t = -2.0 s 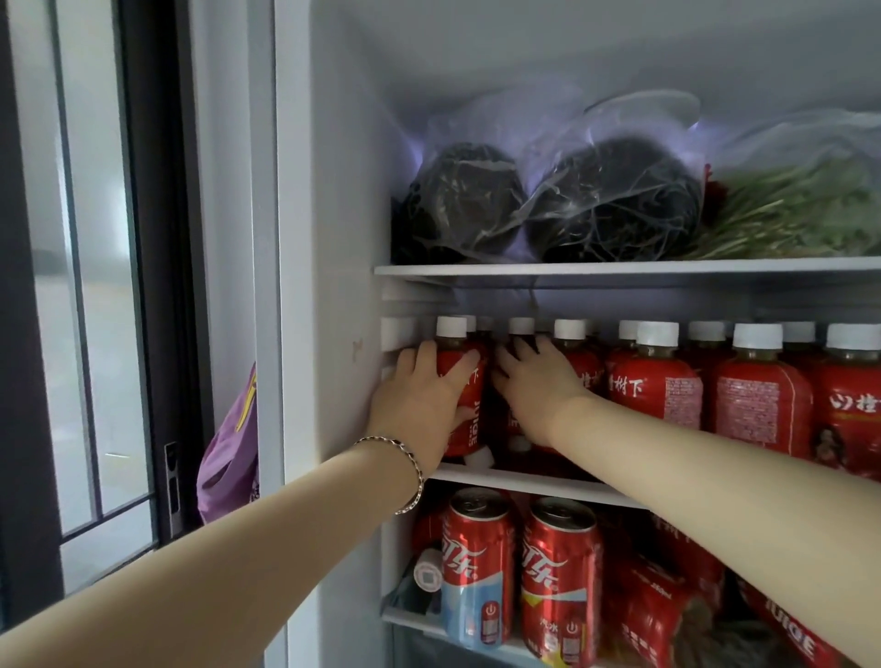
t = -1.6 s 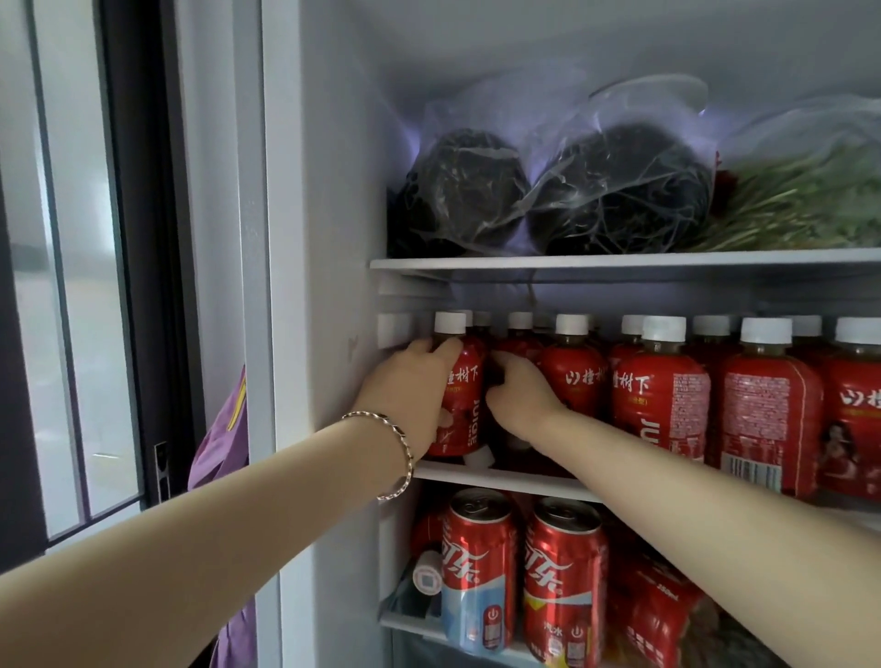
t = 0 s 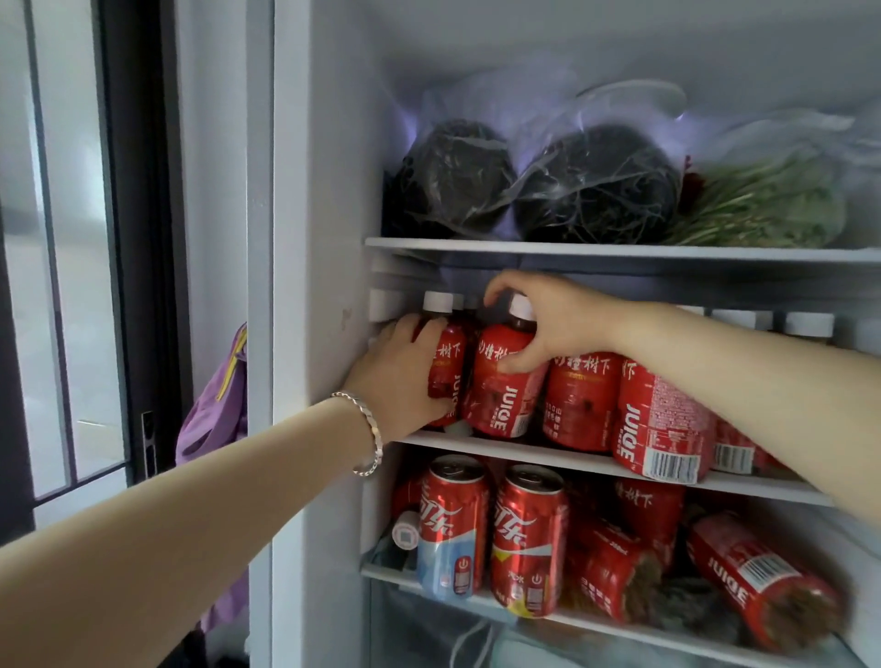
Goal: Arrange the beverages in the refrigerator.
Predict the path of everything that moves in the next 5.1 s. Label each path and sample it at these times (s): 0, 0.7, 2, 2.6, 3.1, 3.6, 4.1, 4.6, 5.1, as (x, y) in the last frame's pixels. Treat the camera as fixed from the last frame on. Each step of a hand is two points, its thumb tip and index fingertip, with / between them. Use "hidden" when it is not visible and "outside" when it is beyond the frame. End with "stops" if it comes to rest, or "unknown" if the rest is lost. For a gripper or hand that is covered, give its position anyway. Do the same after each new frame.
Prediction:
red juice bottle with white cap: (668, 410) (673, 406) (679, 404) (712, 407) (601, 386) (420, 352) (420, 361) (409, 363) (419, 448)
red juice bottle with white cap: (440, 365) (445, 357) (445, 357) (445, 357) (445, 357) (445, 357) (453, 344) (465, 365) (544, 449)
red juice bottle with white cap: (504, 375) (519, 367) (545, 372) (544, 368) (550, 375) (546, 369) stops
left hand: (458, 401)/(449, 312) (573, 395)/(499, 311) (478, 404)/(487, 370) (623, 389)/(576, 333) (592, 362)/(552, 327) (468, 386)/(406, 321) (467, 394)/(395, 319) (461, 399)/(386, 325) (486, 477)/(425, 416)
right hand: (492, 370)/(481, 308) (614, 318)/(619, 303) (623, 363)/(714, 293) (675, 360)/(693, 335) (560, 333)/(592, 296) (498, 393)/(489, 346) (453, 351)/(451, 278) (437, 308)/(463, 295) (515, 339)/(539, 346)

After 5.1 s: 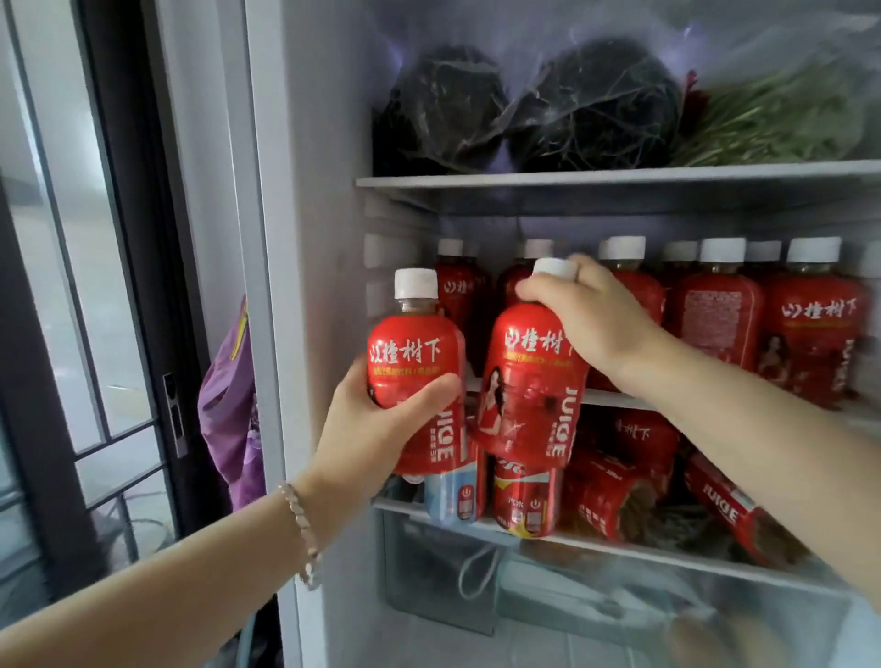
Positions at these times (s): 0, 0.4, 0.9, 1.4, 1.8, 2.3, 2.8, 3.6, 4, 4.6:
red juice bottle with white cap: (416, 381) (418, 630) (429, 589) stops
red juice bottle with white cap: (534, 375) (499, 641) (496, 632) stops
red juice bottle with white cap: (454, 296) (454, 296) (454, 296) (454, 296) (446, 305) (482, 317) (492, 317) (490, 318) (492, 317) (495, 313)
red juice bottle with white cap: (478, 289) (478, 289) (478, 289) hidden hidden hidden (459, 289) (447, 304) (427, 312) (402, 336)
left hand: (478, 402)/(422, 354) outside/(415, 578) (423, 581)/(400, 514) (409, 276)/(408, 252) (403, 285)/(404, 260) (441, 263)/(439, 252) (465, 267)/(469, 242) (456, 256)/(443, 261) (438, 224)/(421, 241) (529, 270)/(477, 257)
right hand: (509, 275)/(533, 281) (464, 563)/(494, 557) (468, 586)/(496, 532) (448, 290)/(461, 255) (412, 293)/(464, 239) (445, 319)/(464, 223) (471, 297)/(481, 228) (466, 303)/(487, 229) (455, 318)/(501, 219) (457, 341)/(497, 188)

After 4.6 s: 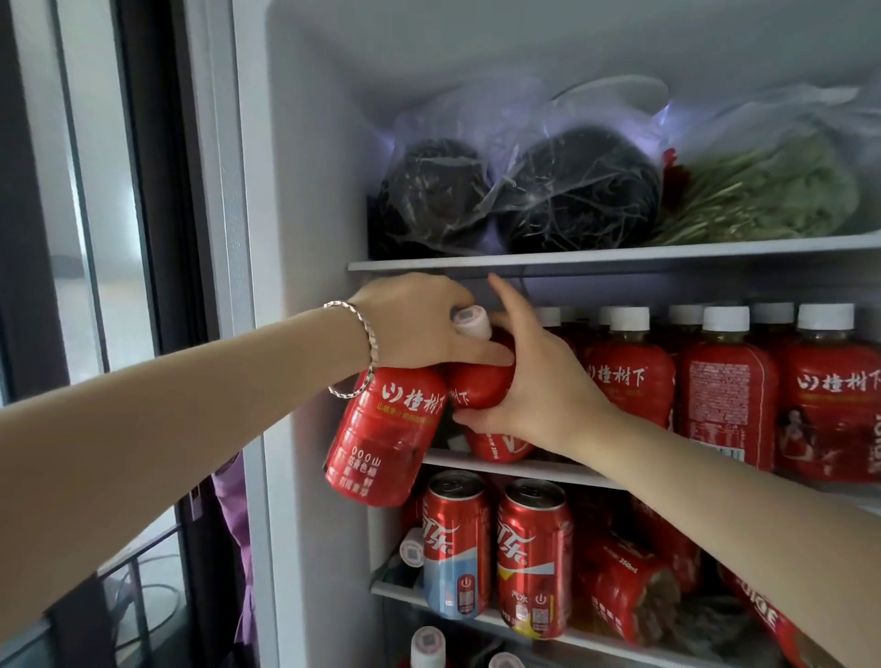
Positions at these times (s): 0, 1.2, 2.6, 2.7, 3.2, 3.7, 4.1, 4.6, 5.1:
red juice bottle with white cap: (489, 388) (431, 388) (428, 386) (429, 383) (431, 386) (431, 384) (434, 384) (463, 363) (467, 332)
red juice bottle with white cap: (390, 420) (378, 449) (375, 450) (375, 446) (372, 447) (376, 448) (375, 437) (401, 403) (445, 381)
left hand: (517, 350)/(468, 333) (437, 311)/(404, 307) (445, 308)/(404, 318) (445, 306)/(404, 323) (442, 313)/(400, 319) (444, 315)/(402, 314) (448, 311)/(408, 315) (461, 289)/(436, 286) (443, 273)/(428, 283)
right hand: (449, 420)/(484, 267) (458, 352)/(466, 324) (451, 345)/(454, 319) (444, 339)/(445, 316) (440, 387)/(433, 369) (458, 372)/(457, 382) (430, 408)/(417, 355) (443, 372)/(471, 354) (402, 390)/(441, 339)

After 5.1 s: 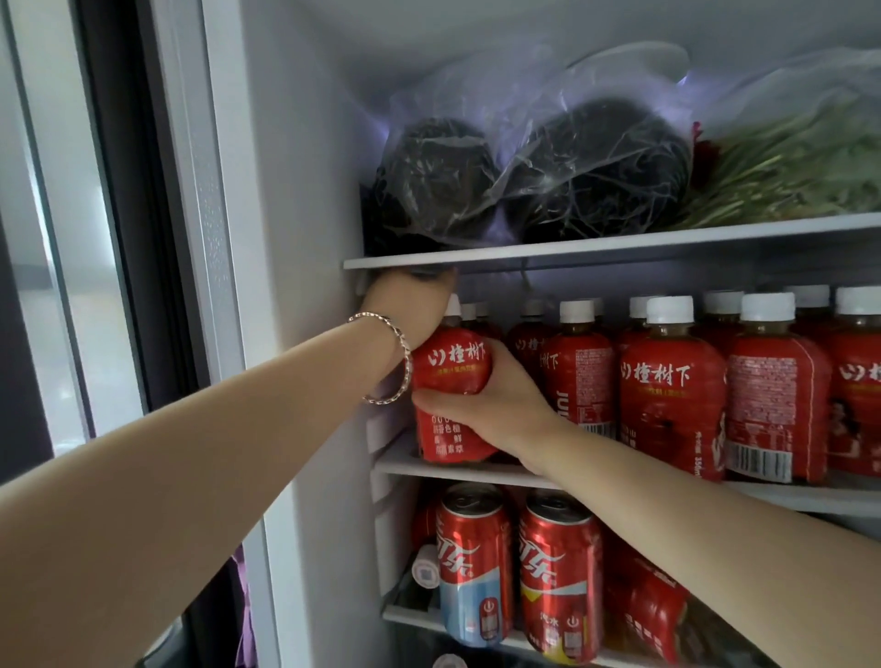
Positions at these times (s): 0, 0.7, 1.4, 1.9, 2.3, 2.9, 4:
red juice bottle with white cap: (578, 375) (578, 375) (578, 375) (578, 375) (578, 375) (578, 375) (517, 374)
red juice bottle with white cap: (453, 386) (449, 364) stops
left hand: (446, 268)/(429, 279) (444, 382)/(419, 362) (435, 387)/(415, 332) (443, 391)/(416, 331) (458, 390)/(443, 323) (464, 399)/(451, 328) (449, 398)/(451, 344)
right hand: (409, 398)/(446, 340) (448, 434)/(439, 418) (481, 292)/(483, 298) (475, 321)/(470, 326) (476, 331)/(452, 356) (477, 320)/(450, 349) (493, 406)/(536, 367)

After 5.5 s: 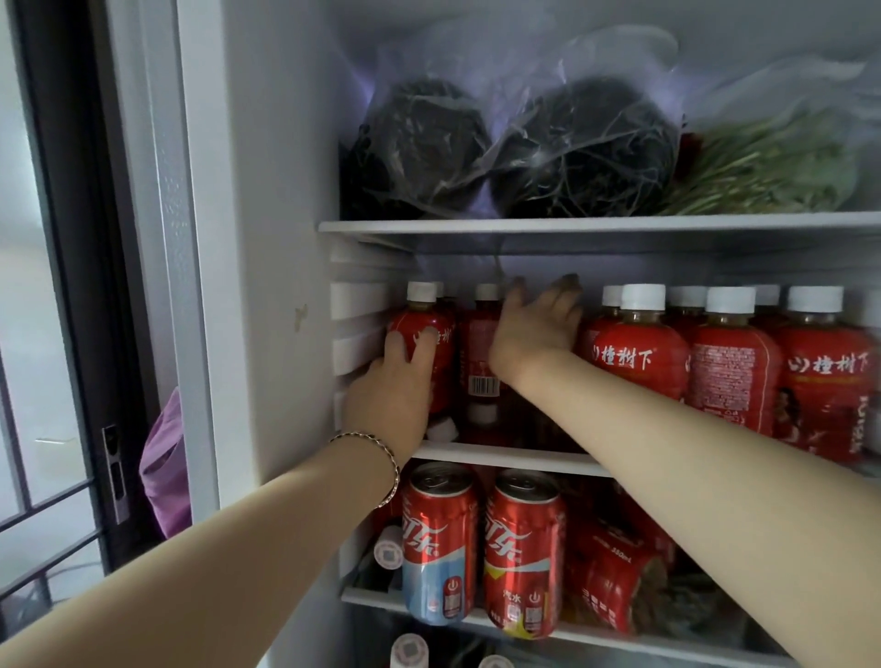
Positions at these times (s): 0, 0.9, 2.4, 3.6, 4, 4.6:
red juice bottle with white cap: (485, 351) (496, 368) (509, 333) stops
red juice bottle with white cap: (639, 365) (639, 365) (639, 365) (639, 365) (639, 365) (565, 378)
red juice bottle with white cap: (420, 351) (420, 352) (420, 299) stops
red and blue cola can: (440, 543) (440, 543) (438, 540) (394, 364) (391, 365) (386, 357)
red and yellow cola can: (523, 554) (523, 554) (522, 553) (468, 372) (475, 379) (485, 382)
left hand: (419, 381)/(423, 321) (417, 381)/(422, 324) (480, 550)/(429, 498) (417, 404)/(362, 335) (428, 397)/(423, 314) (528, 358)/(527, 294)
right hand: (508, 337)/(520, 280) (460, 341)/(473, 285) (470, 562)/(522, 486) (448, 353)/(510, 305) (476, 366)/(527, 303) (516, 371)/(577, 302)

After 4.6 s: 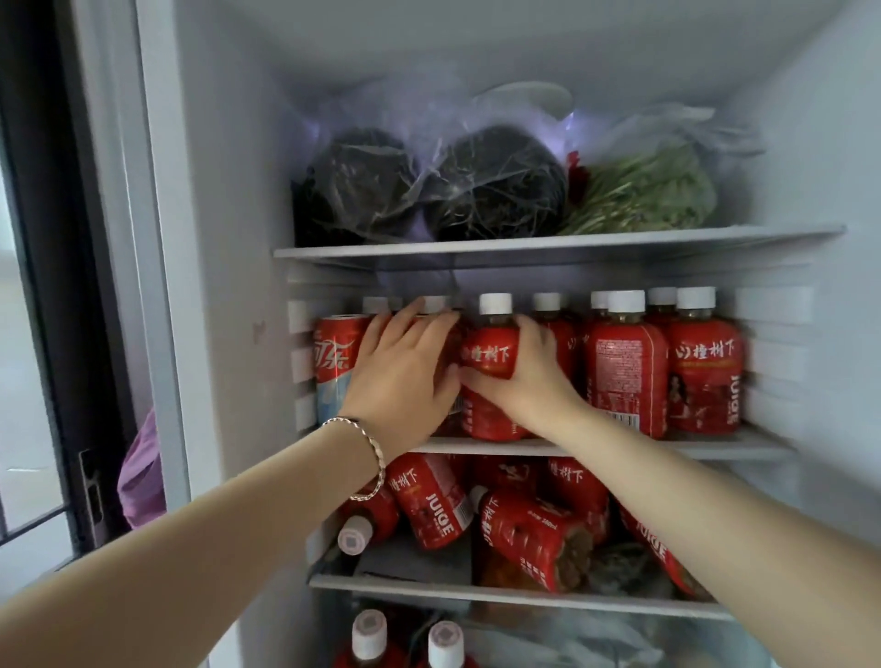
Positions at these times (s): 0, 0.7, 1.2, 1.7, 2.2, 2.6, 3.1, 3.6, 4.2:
red juice bottle with white cap: (496, 375) (483, 380) (483, 378) (547, 374) (588, 378) (664, 387) (638, 533) (632, 533) (595, 526)
red juice bottle with white cap: (626, 372) (626, 372) (626, 372) (626, 372) (626, 372) (620, 351) (552, 418) (502, 553) (477, 543)
red juice bottle with white cap: (505, 339) (505, 339) (505, 339) (494, 362) (502, 360) stops
left hand: (459, 359)/(458, 304) (501, 307)/(476, 295) (508, 302)/(480, 294) (545, 275)/(519, 309) (509, 298)/(512, 290) (655, 319)/(622, 328) (576, 337)/(555, 355) (525, 503)/(515, 501) (493, 483)/(485, 491)
right hand: (452, 370)/(506, 309) (515, 360)/(534, 358) (483, 349)/(499, 323) (501, 364)/(544, 303) (550, 363)/(596, 311) (620, 360)/(673, 319) (584, 529)/(623, 449) (588, 526)/(634, 466) (560, 537)/(581, 457)

